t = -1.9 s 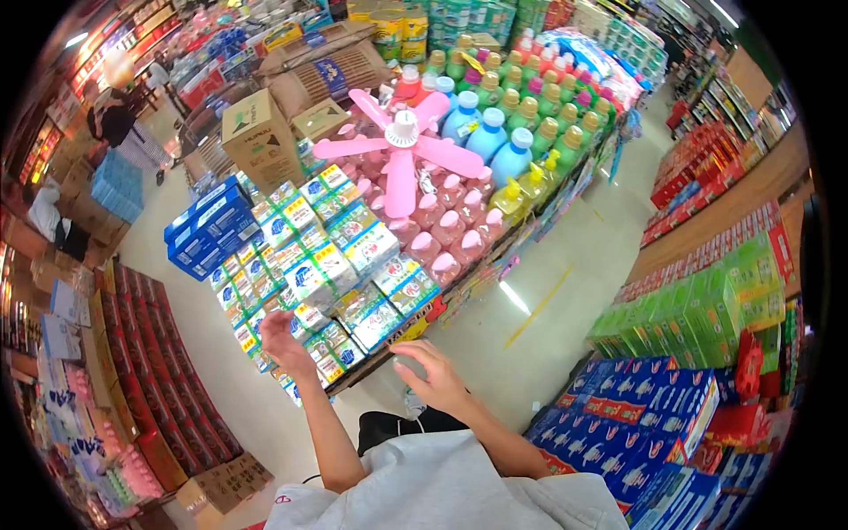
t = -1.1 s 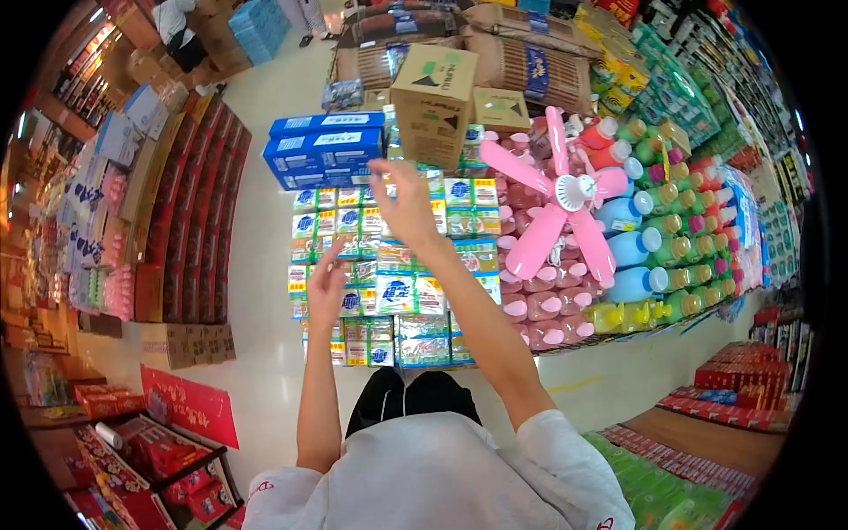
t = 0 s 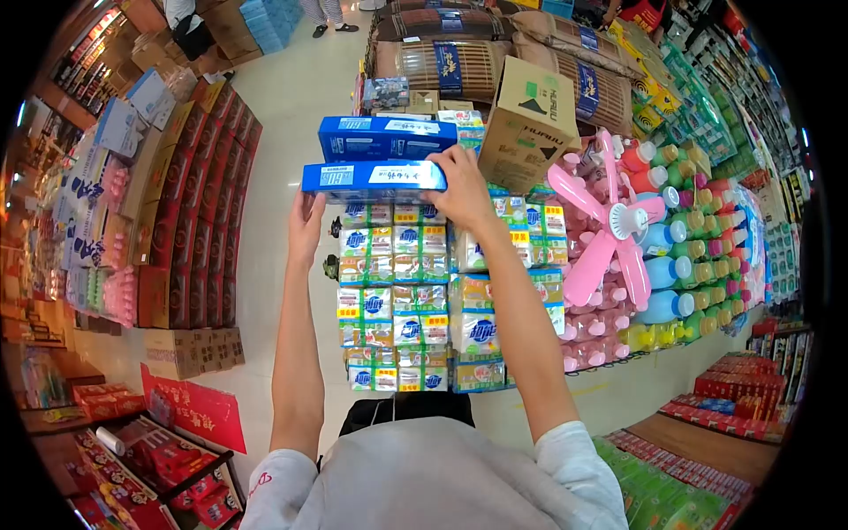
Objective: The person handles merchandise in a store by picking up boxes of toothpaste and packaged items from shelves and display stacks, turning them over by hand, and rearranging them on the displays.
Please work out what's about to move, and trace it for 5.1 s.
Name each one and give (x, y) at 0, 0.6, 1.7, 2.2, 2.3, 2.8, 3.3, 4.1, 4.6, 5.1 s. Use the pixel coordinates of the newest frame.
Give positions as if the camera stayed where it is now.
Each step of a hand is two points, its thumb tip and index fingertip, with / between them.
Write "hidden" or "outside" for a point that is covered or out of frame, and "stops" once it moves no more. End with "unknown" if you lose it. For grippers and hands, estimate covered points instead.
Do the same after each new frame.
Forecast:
blue toothpaste box: (375, 180) (342, 256) (374, 380) (380, 362) (378, 363) (409, 361) (481, 393) (564, 453) (594, 479) (596, 485)
left hand: (323, 194)/(314, 178) (240, 276)/(209, 237) (196, 354)/(201, 287) (203, 325)/(224, 274) (202, 324)/(225, 273) (234, 341)/(261, 300) (332, 438)/(372, 338) (543, 496)/(577, 453) (619, 484)/(632, 455) (602, 415)/(613, 404)
right hand: (429, 193)/(433, 160) (430, 228)/(485, 150) (498, 465)/(524, 376) (516, 438)/(517, 374) (518, 437)/(519, 372) (557, 397)/(539, 361) (604, 408)/(593, 377) (623, 457)/(617, 437) (612, 500)/(611, 484) (598, 527)/(612, 522)

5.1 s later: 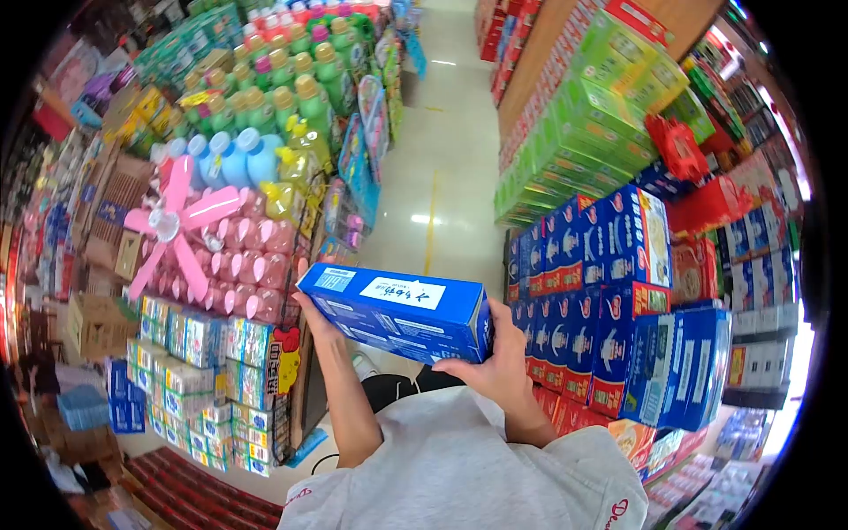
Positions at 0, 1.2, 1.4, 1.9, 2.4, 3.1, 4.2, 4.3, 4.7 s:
blue toothpaste box: (395, 313) (556, 352) (598, 349) (636, 339) (687, 356) (702, 341) (711, 341) (711, 334) (704, 294)
left hand: (288, 295)/(304, 259) (480, 306)/(498, 202) (554, 285)/(561, 223) (610, 262)/(613, 235) (680, 243)/(675, 257) (681, 283)/(685, 261) (701, 282)/(696, 280) (702, 263)/(695, 269) (685, 264)/(679, 243)
right hand: (442, 353)/(477, 299) (551, 458)/(607, 411) (578, 448)/(634, 405) (622, 412)/(651, 397) (662, 406)/(695, 415) (687, 381)/(695, 402) (691, 392)/(708, 406) (680, 374)/(704, 388) (652, 356)/(692, 343)

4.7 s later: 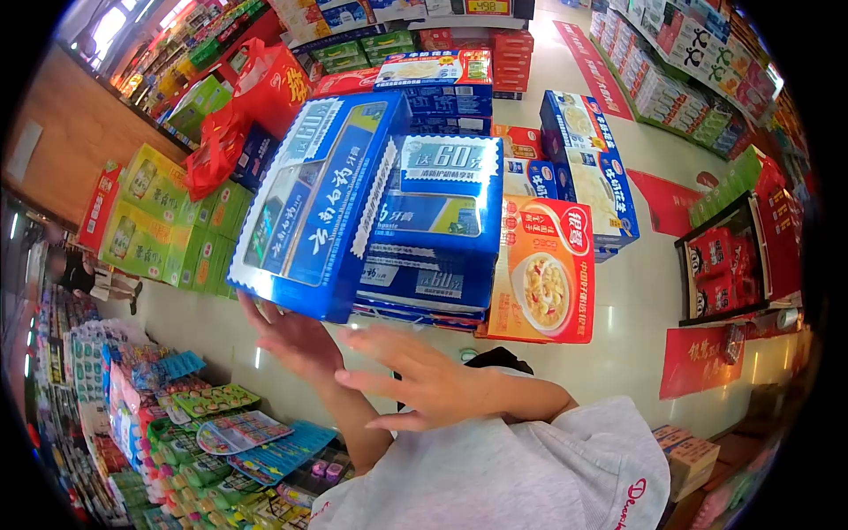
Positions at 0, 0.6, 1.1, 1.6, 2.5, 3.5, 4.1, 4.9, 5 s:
blue toothpaste box: (318, 199) (335, 200) (389, 179) (391, 190) (394, 253) outside outside outside outside
left hand: (249, 343)/(246, 289) (337, 294)/(269, 275) (295, 230)/(279, 209) (296, 226)/(279, 214) (306, 321)/(295, 323) outside outside outside outside
right hand: (374, 418)/(348, 366) (447, 233)/(455, 163) (499, 224)/(534, 167) (514, 252)/(533, 177) (602, 294)/(604, 200) outside/(318, 523) outside outside outside

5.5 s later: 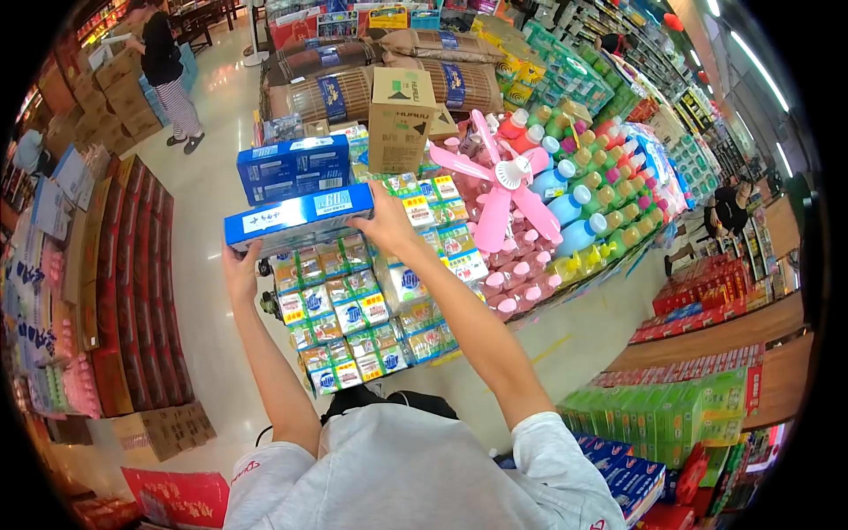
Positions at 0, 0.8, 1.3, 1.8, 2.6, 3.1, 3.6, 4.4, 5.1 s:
blue toothpaste box: (299, 220) (295, 201) (300, 199) (292, 202) (290, 219) (289, 215) (291, 231) (294, 218) (291, 213)
blue toothpaste box: (294, 167) (293, 160) (291, 166) (237, 143) (290, 190) (288, 182) (296, 184) (301, 188) (285, 193)
left hand: (258, 241)/(245, 227) (255, 170)/(239, 150) (287, 182)/(290, 147) (232, 139)/(247, 132) (285, 192)/(295, 193) (276, 179)/(302, 183) (293, 193)/(298, 152) (304, 199)/(305, 170) (253, 244)/(239, 189)
right hand: (351, 223)/(364, 186) (333, 201)/(349, 166) (333, 200)/(348, 166) (332, 207)/(346, 175) (347, 204)/(340, 182) (345, 202)/(340, 181) (346, 220)/(345, 196) (336, 216)/(344, 186) (326, 220)/(333, 165)

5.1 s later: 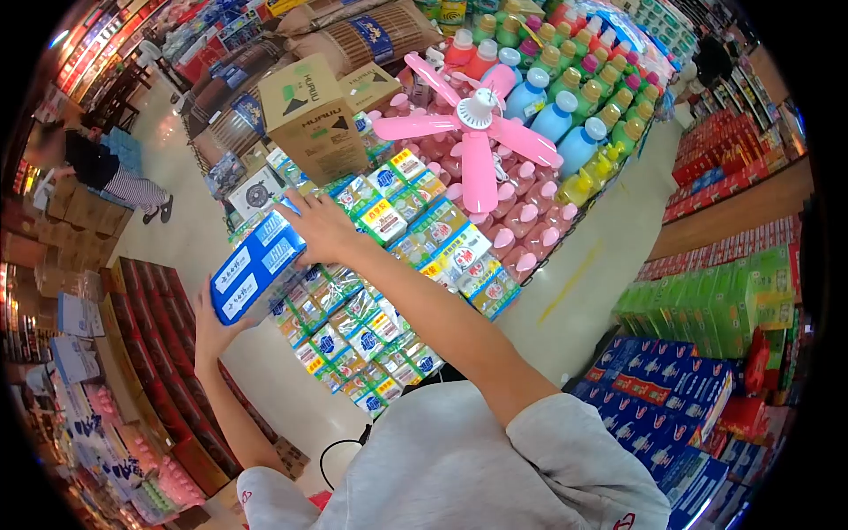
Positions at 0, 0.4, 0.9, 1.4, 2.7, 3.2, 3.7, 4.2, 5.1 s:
blue toothpaste box: (265, 274) (261, 270) (260, 267) (260, 264) (265, 256) stops
blue toothpaste box: (249, 257) (245, 251) (245, 248) (246, 245) (244, 231) stops
left hand: (247, 322)/(207, 275) (183, 309)/(198, 277) (183, 304)/(200, 276) (217, 293)/(206, 272) (576, 277)/(570, 223) (601, 369)/(610, 353) (618, 402)/(623, 395) (631, 428)/(634, 425) (709, 448)/(719, 434)
right hand: (303, 262)/(279, 204) (309, 253)/(286, 189) (307, 250)/(282, 198) (310, 246)/(279, 191) (504, 336)/(499, 334) (558, 362)/(559, 353) (611, 397)/(615, 390) (629, 429)/(633, 429) (669, 496)/(669, 509)

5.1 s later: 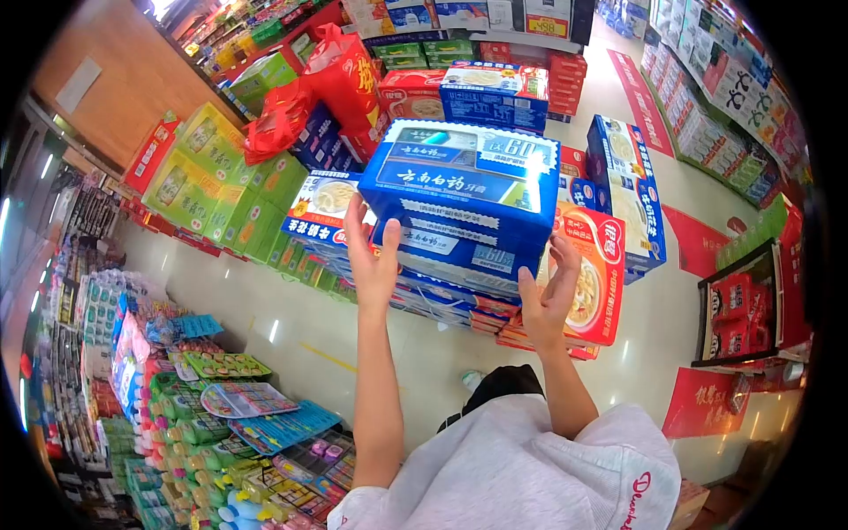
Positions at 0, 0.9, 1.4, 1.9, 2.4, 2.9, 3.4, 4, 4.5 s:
blue toothpaste box: (461, 176) (473, 200) (469, 221) (413, 313) (314, 454) outside outside outside outside
left hand: (393, 221)/(358, 197) (373, 263)/(370, 259) (411, 276)/(378, 250) (369, 368)/(325, 349) (325, 492)/(304, 496) outside outside outside outside
right hand: (525, 270)/(555, 241) (553, 271)/(579, 247) (564, 255)/(582, 230) (526, 331)/(560, 274) (371, 397)/(353, 358) outside/(358, 519) outside outside outside

